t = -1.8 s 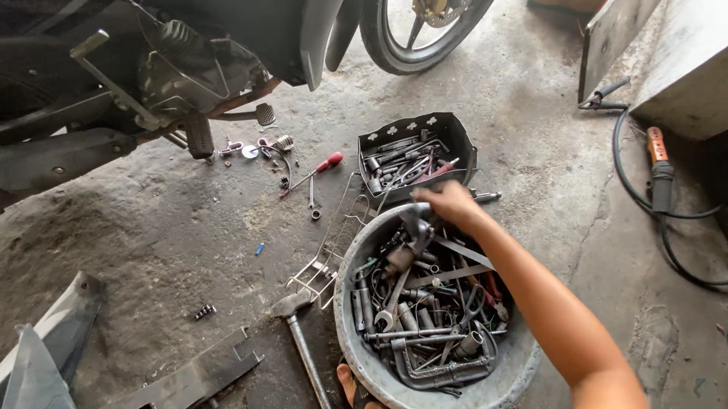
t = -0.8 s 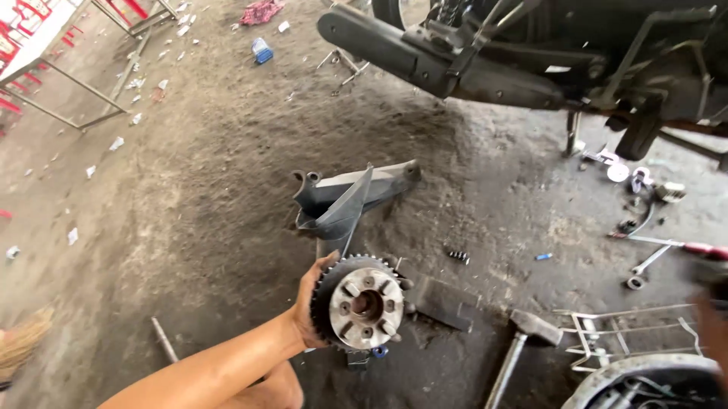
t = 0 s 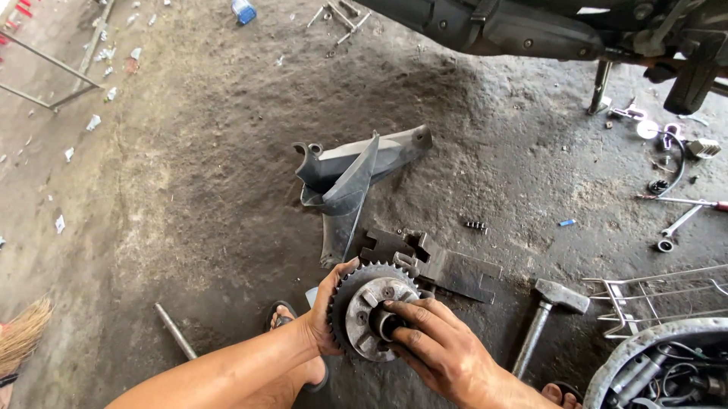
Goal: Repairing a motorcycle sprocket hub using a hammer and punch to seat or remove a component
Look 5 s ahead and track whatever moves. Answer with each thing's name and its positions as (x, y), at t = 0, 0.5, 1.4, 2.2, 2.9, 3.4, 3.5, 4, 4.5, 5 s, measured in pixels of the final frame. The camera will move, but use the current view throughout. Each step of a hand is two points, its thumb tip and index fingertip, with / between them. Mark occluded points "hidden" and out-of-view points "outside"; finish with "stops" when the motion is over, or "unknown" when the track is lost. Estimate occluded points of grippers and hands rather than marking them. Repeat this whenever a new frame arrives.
toothed sprocket hub: (374, 312) (380, 314) (443, 315) (439, 339) (429, 341) stops
steel-handled hammer: (540, 324) (540, 324) (540, 324) (540, 324) (536, 358) (480, 360) (473, 369) (471, 373) (470, 376) (466, 366)
large steel socket: (390, 325) (396, 326) (447, 318) (437, 340) (433, 341) (433, 341) hidden hidden hidden hidden
left hand: (354, 261)/(395, 285) (354, 267)/(401, 289) (370, 252)/(410, 281) (402, 343)/(403, 335) (400, 354)/(401, 340) (393, 351)/(397, 339) (392, 350)/(395, 340) (386, 345)/(389, 336) (388, 347)/(389, 339) (389, 361)/(388, 355)
right hand: (393, 351)/(392, 336) (390, 351)/(393, 336) (449, 361)/(457, 289) (441, 374)/(445, 326) (537, 348)/(548, 351) (513, 390)/(526, 388) (507, 402)/(523, 401) (496, 389)/(516, 390) (499, 393)/(522, 396) (491, 385)/(518, 394)

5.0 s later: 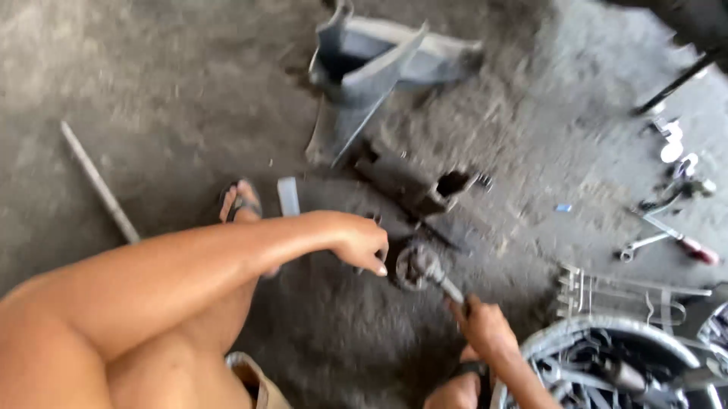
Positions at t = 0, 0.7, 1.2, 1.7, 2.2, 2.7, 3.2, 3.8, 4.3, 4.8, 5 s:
toothed sprocket hub: (414, 265) (414, 265) (414, 265) (414, 265) (414, 265) (438, 252) (489, 264) (556, 267) (542, 257) (533, 262) (521, 258)
steel-handled hammer: (450, 290) (459, 291) (453, 282) (451, 289) (463, 278) (572, 330) (615, 356) (618, 362) (604, 345) (563, 320) (603, 332)
large steel socket: hidden hidden hidden hidden hidden (435, 252) hidden hidden (528, 252) (519, 255) (516, 256)
left hand: (374, 269)/(369, 261) (360, 273)/(340, 265) (360, 273)/(345, 259) (366, 268)/(349, 255) (374, 271)/(374, 254) (428, 279)/(443, 228) (456, 255)/(477, 232) (519, 248)/(539, 226) (517, 283)/(555, 220) (507, 295)/(548, 220) (497, 291)/(534, 214)
right hand: (450, 301)/(469, 312) (462, 310)/(478, 309) (458, 305)/(476, 309) (453, 298)/(476, 311) (459, 297)/(479, 312) (557, 340)/(545, 355) (576, 356)/(559, 360) (575, 362)/(559, 361) (572, 368)/(573, 362) (547, 350)/(559, 349) (576, 357)/(578, 347)

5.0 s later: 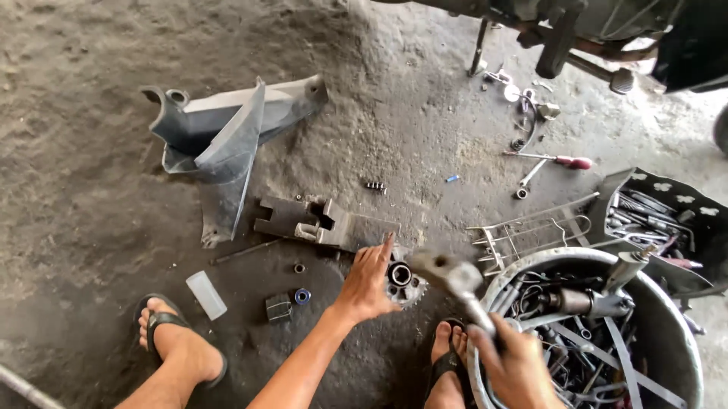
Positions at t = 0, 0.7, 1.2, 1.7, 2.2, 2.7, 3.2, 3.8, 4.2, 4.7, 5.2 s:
toothed sprocket hub: (398, 276) (404, 287) (403, 286) (391, 293) (392, 298) (396, 290) (394, 295) (385, 291) (398, 288) (385, 283) (385, 282)
steel-handled hammer: (475, 309) (448, 317) (446, 309) (442, 317) (447, 312) (438, 321) (433, 318) (480, 305) (474, 341) (464, 335) (468, 340)
large steel socket: (400, 274) hidden hidden (389, 292) (391, 294) hidden hidden hidden hidden hidden hidden
left hand: (403, 311)/(390, 236) (414, 315)/(409, 249) (416, 310)/(407, 249) (396, 319)/(393, 248) (397, 321)/(386, 255) (396, 318)/(400, 261) (397, 317)/(398, 259) (381, 299)/(378, 252) (392, 295)/(400, 265) (387, 288)/(401, 269) (384, 286)/(400, 277)
right hand: (477, 338)/(477, 328) (459, 344)/(473, 342) (456, 340)/(468, 339) (449, 340)/(461, 340) (451, 336)/(460, 334) (445, 345)/(459, 342) (437, 340)/(456, 347) (474, 326)/(469, 340) (475, 369)/(476, 351) (466, 358)/(470, 353) (465, 362)/(465, 347)

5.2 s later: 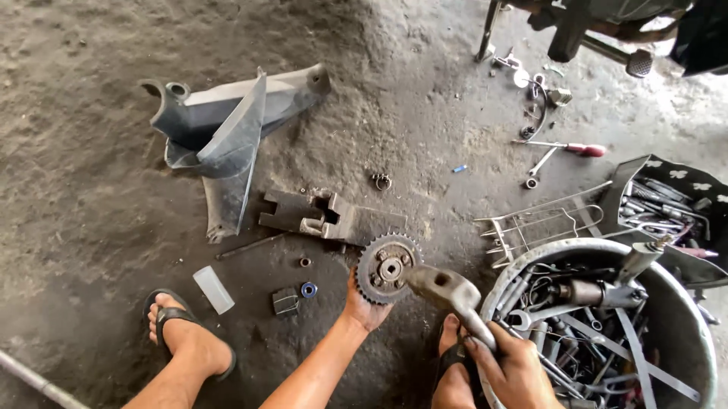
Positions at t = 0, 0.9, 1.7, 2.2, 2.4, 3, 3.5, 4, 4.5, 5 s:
toothed sprocket hub: (389, 268) (373, 298) (384, 319) (388, 305) (393, 300) (365, 271) stops
steel-handled hammer: (473, 325) (462, 309) (457, 244) (465, 239) stops
thin steel punch: (250, 245) (250, 245) (250, 245) (250, 245) (250, 245) (250, 245) (250, 245) (250, 245) (250, 245) (283, 233)
left hand: (388, 272)/(404, 263) (376, 281)/(384, 280) (391, 309)/(385, 306) (400, 280)/(384, 266) (415, 299)/(413, 277) (443, 289)/(439, 268) (423, 313)/(436, 274) (395, 307)/(400, 258) (370, 273)/(348, 265) (280, 249)/(277, 236)
right hand: (470, 347)/(469, 332) (461, 326)/(469, 344) (431, 255)/(440, 244) (423, 309)/(429, 291) (469, 302)/(473, 287) (549, 301)/(557, 291) (563, 334)/(575, 328) (535, 321)/(555, 321) (550, 286)/(568, 271) (575, 331)/(588, 317)

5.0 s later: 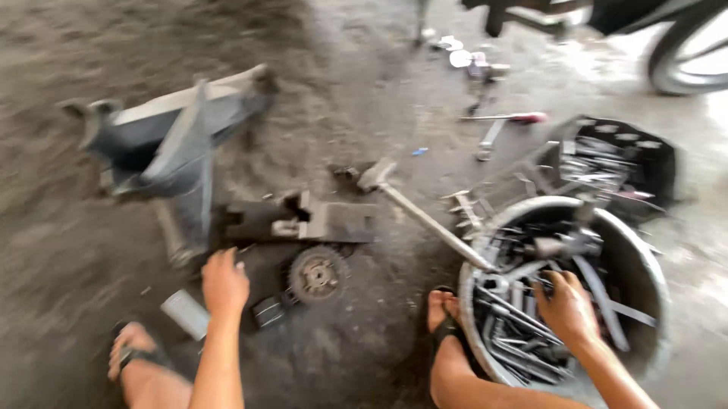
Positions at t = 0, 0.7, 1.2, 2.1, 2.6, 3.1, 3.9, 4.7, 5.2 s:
toothed sprocket hub: (317, 275) (317, 275) (317, 275) (317, 275) (317, 275) (335, 266) (343, 274) (357, 279) (360, 281)
steel-handled hammer: (423, 218) (409, 199) (433, 210) (350, 286) (357, 291) (399, 318) (440, 267) (378, 216) (378, 216)
thin steel punch: (241, 250) (236, 258) (307, 269) (305, 270) (304, 271) (328, 288) (379, 307) (399, 320) (422, 340)
left hand: (241, 269)/(235, 255) (240, 257)/(232, 252) (309, 266)/(307, 257) (309, 283)/(312, 264) (325, 279)/(322, 265) (337, 295)/(337, 286) (359, 300)/(357, 304) (387, 304)/(384, 307) (411, 346)/(404, 348)
right hand: (533, 286)/(543, 272) (410, 220)/(412, 198) (406, 214)/(422, 208) (384, 309)/(384, 298) (395, 313)/(396, 303) (432, 326)/(421, 310) (463, 282)/(464, 273) (361, 256)/(346, 255) (361, 278)/(345, 260)

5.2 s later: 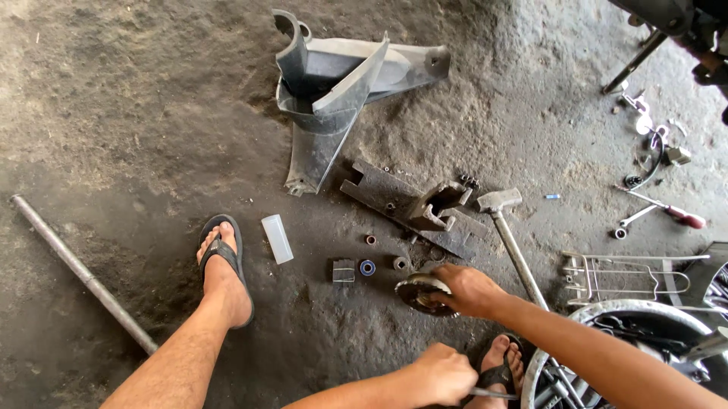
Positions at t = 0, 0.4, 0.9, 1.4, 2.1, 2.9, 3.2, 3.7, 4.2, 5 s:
toothed sprocket hub: (429, 294) (429, 303) (419, 303) (400, 301) stops
steel-handled hammer: (516, 257) (516, 257) (516, 257) (516, 257) (519, 253) (482, 319) (453, 324) (452, 322) (445, 319) (439, 311)
thin steel punch: (487, 393) (369, 395) stops
blue-sealed bearing: (366, 267) (366, 267) (374, 259) (391, 284) (409, 305) (405, 300) (405, 300) (405, 300) (405, 300) hidden
left hand: (459, 386)/(450, 383) (361, 307)/(360, 309) (373, 270)/(370, 256) (392, 294)/(390, 283) (406, 316)/(402, 304) (400, 294)/(398, 281) (397, 299)/(397, 284) (397, 298)/(397, 286) (393, 284)/(393, 272) (384, 283)/(384, 276)
right hand: (439, 295)/(432, 270) (453, 305)/(453, 294) (438, 309)/(440, 306) (415, 297)/(416, 295) (498, 266)/(509, 247) (485, 345)/(482, 333) (466, 351)/(465, 344) (468, 349)/(469, 342) (455, 345)/(464, 343) (455, 331)/(470, 336)

